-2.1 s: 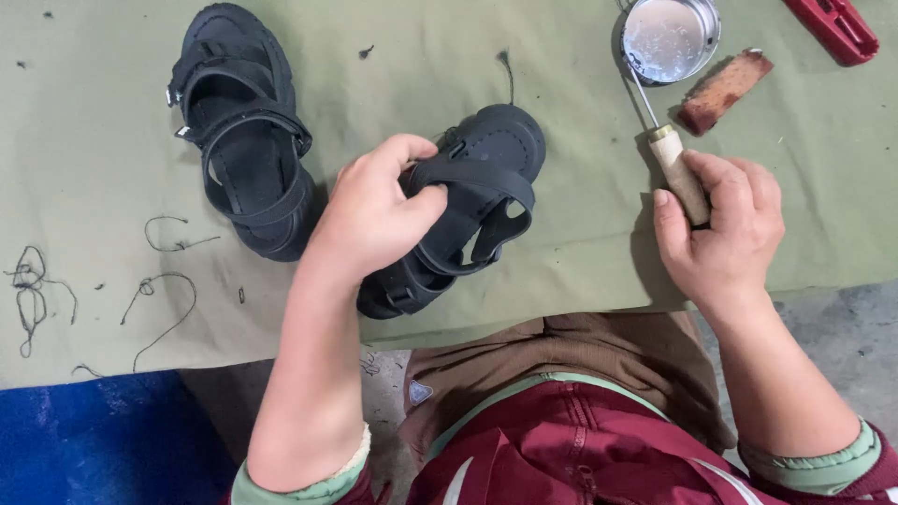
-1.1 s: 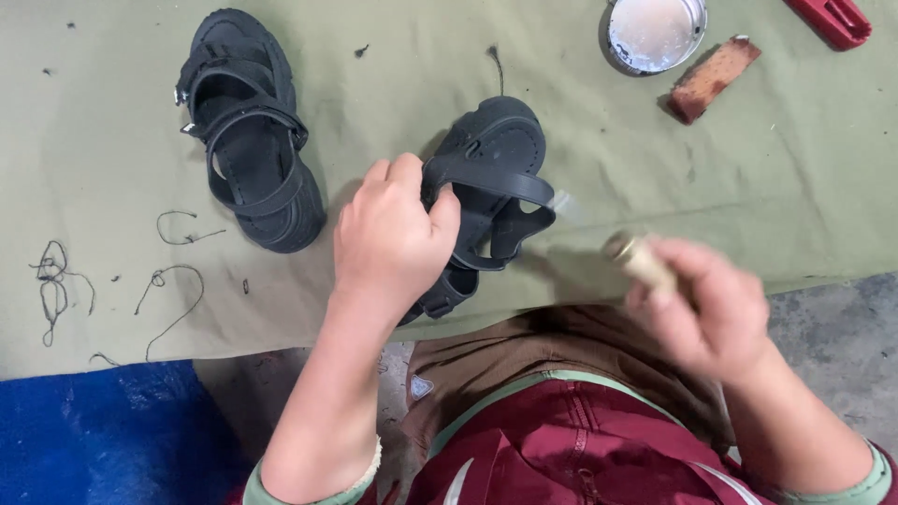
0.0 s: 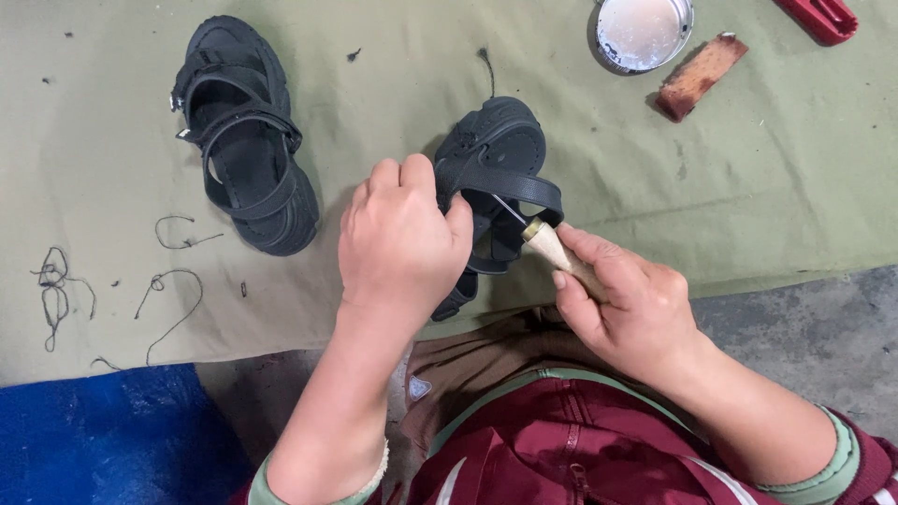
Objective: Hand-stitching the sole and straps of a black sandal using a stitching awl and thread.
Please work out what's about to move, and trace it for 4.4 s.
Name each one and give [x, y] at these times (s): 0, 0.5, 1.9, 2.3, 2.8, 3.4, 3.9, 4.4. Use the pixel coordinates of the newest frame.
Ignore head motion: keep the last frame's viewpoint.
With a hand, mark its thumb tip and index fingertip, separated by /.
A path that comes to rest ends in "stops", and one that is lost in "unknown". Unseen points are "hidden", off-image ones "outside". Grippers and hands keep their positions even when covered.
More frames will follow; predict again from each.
black strap sandal: [477, 205] [488, 200] [461, 221] [452, 217] [446, 216] [454, 217] [494, 240] [488, 234]
wooden-handled stitching awl: [546, 243] [547, 258] [547, 261] [550, 283] [544, 280] [533, 279] [548, 275] [560, 272]
left hand: [449, 202]/[418, 201] [460, 228]/[436, 192] [416, 226]/[422, 244] [408, 218]/[414, 244] [406, 219]/[408, 241] [415, 214]/[418, 240] [438, 183]/[444, 152] [465, 174]/[524, 162]
right hand: [567, 276]/[569, 233] [553, 291]/[568, 249] [545, 282]/[554, 247] [545, 292]/[537, 259] [537, 289]/[539, 275] [528, 282]/[533, 273] [543, 267]/[539, 247] [533, 273]/[553, 238]

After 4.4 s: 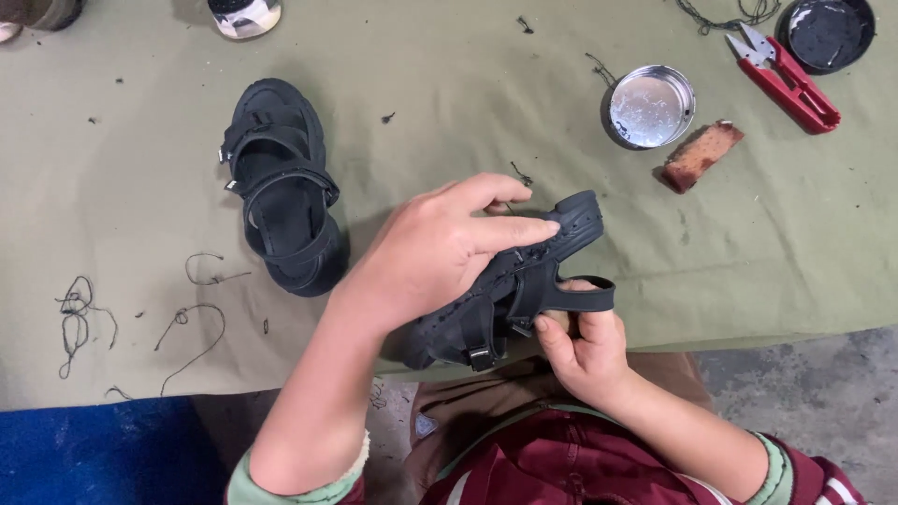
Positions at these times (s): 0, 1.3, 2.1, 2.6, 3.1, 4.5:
black strap sandal: [505, 288] [511, 283] [509, 268] [521, 258] [525, 265] [525, 281]
wooden-handled stitching awl: [570, 323] [568, 320] [558, 294] [560, 292] [566, 304] [580, 329]
left hand: [491, 238]/[546, 232] [462, 282]/[464, 284] [467, 337]/[451, 344] [483, 269]/[492, 226] [489, 270]/[496, 231] [501, 277]/[501, 244]
right hand: [544, 323]/[563, 290] [546, 320]/[562, 288] [550, 302]/[568, 270] [560, 301]/[559, 279] [566, 307]/[565, 327] [591, 320]/[589, 371]

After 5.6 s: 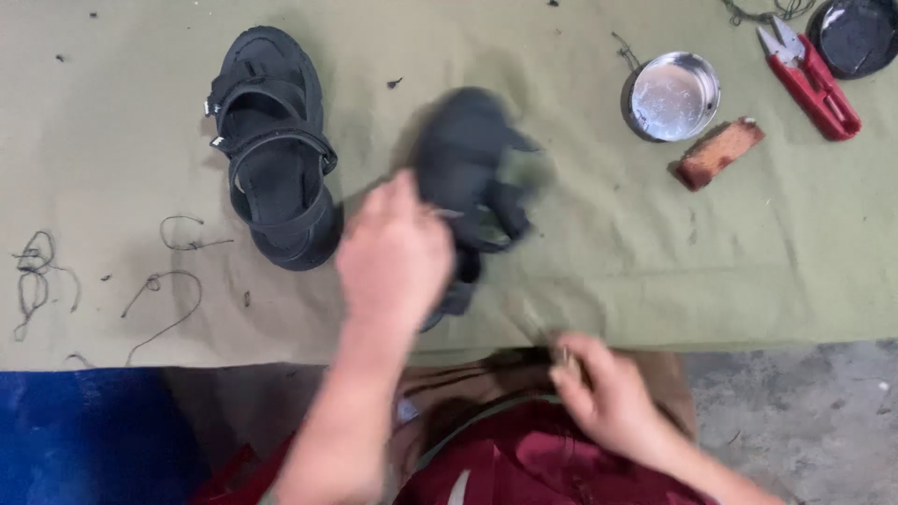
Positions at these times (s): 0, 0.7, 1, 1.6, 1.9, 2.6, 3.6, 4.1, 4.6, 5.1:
black strap sandal: [460, 201] [472, 205] [492, 209] [515, 219] [525, 225] [503, 222] [491, 217] [498, 218] [494, 219] [486, 215]
wooden-handled stitching awl: [565, 361] [675, 226] stops
left hand: [424, 215]/[402, 171] [418, 206]/[442, 167] [443, 215]/[444, 176] [488, 254]/[473, 216] [509, 271]/[481, 218] [472, 269]/[441, 219] [457, 250]/[434, 213] [476, 264]/[448, 225] [465, 260]/[437, 221] [445, 248]/[426, 213]
right hand: [560, 375]/[561, 347] [665, 244]/[693, 201] [529, 255]/[527, 236] [545, 234]/[541, 232] [551, 255]/[550, 241] [510, 271]/[530, 241] [516, 252]/[525, 229] [516, 244]/[516, 237] [532, 276]/[530, 278] [584, 294]/[572, 298]

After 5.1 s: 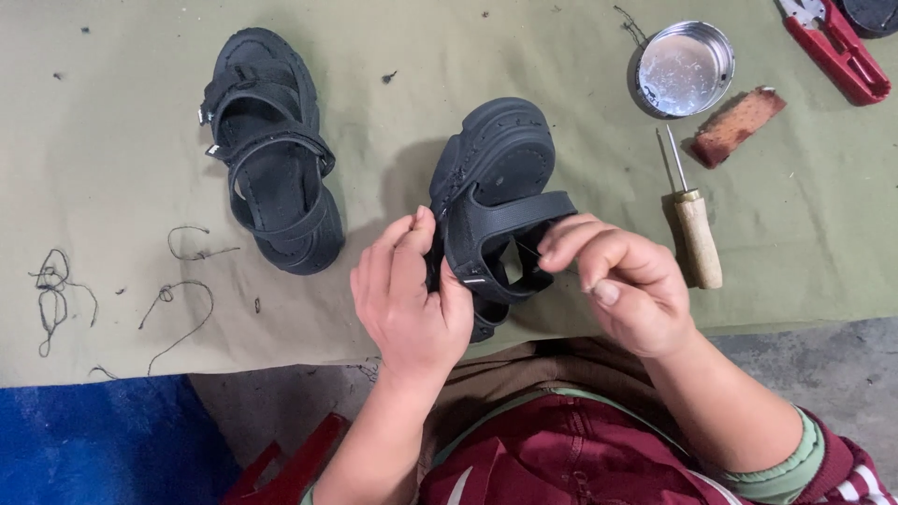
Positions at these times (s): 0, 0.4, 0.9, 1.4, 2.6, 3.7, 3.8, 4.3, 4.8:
black strap sandal: [491, 213] [501, 215] [526, 226] [529, 225] [502, 259] [555, 273] [556, 276] [580, 260] [534, 223]
left hand: [450, 250]/[429, 215] [456, 249]/[436, 218] [507, 276]/[472, 230] [497, 265]/[470, 222] [462, 357]/[439, 315] [504, 392]/[514, 392] [504, 400]/[516, 394] [522, 327]/[515, 347] [500, 302]/[453, 272]
right hand: [596, 290]/[584, 294] [569, 276]/[561, 276] [554, 254]/[551, 262] [548, 304]/[546, 315] [581, 289]/[582, 278] [584, 358]/[579, 365] [586, 359]/[577, 370] [614, 354]/[639, 324] [689, 247]/[718, 216]

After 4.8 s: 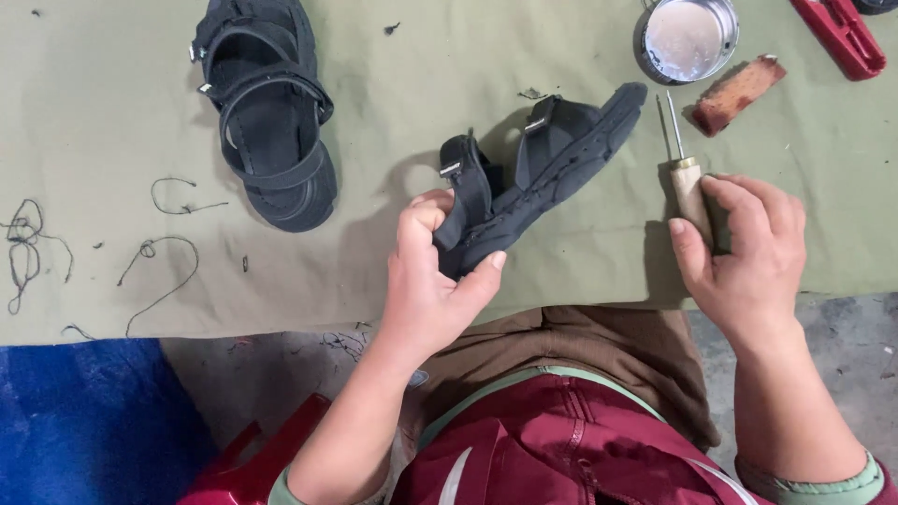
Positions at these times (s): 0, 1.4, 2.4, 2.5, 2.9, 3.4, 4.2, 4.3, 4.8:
wooden-handled stitching awl: [686, 178] [611, 307] [580, 305] [576, 302] [568, 297] [558, 302] [550, 296] [544, 290] [539, 287]
left hand: [495, 260]/[449, 229] [533, 270]/[487, 268] [515, 264]/[477, 245] [508, 263]/[478, 244] [502, 272]/[477, 244] [498, 273]/[482, 252] stops
right hand: [682, 217]/[712, 185] [635, 334]/[632, 297] [614, 333]/[613, 298] [608, 333]/[615, 296] [604, 343]/[614, 297] [596, 352]/[608, 305] [596, 334]/[593, 308] [602, 323]/[589, 314] [589, 330]/[590, 297]

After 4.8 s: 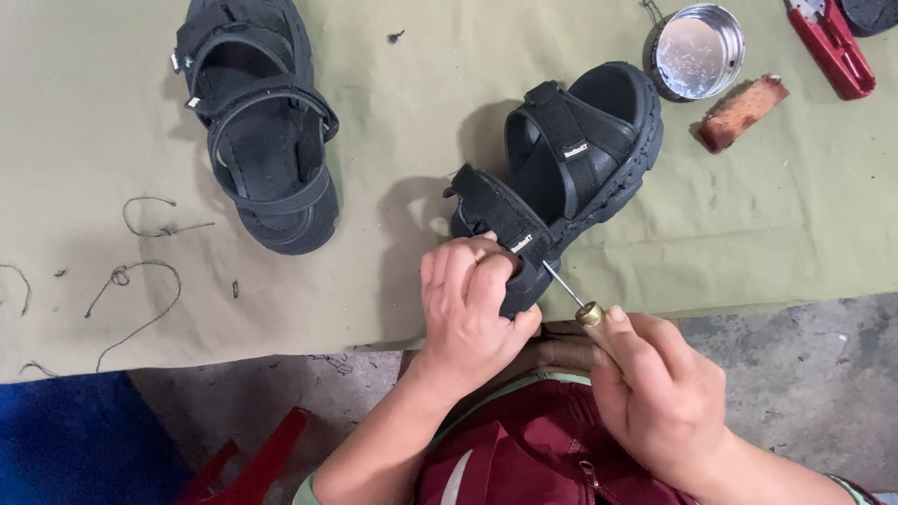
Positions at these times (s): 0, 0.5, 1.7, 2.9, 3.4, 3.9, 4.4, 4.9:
black strap sandal: [556, 187] [553, 184] [610, 191] [617, 201] [616, 199] [622, 199] [607, 190] [548, 181]
wooden-handled stitching awl: [596, 323] [601, 317] hidden hidden hidden hidden [634, 308] [593, 322]
left hand: [516, 296]/[504, 270] [518, 288]/[503, 265] [581, 306]/[587, 307] [596, 312]/[601, 300] [607, 314]/[608, 311] [608, 320]/[614, 314] [592, 295]/[593, 296] [525, 275]/[500, 257]
right hand: [609, 346]/[611, 314] [615, 346]/[613, 313] [656, 320]/[656, 304] [612, 236]/[612, 228] [604, 238]/[604, 229] [643, 312]/[640, 292] [648, 324]/[643, 302] [600, 353]/[613, 306]

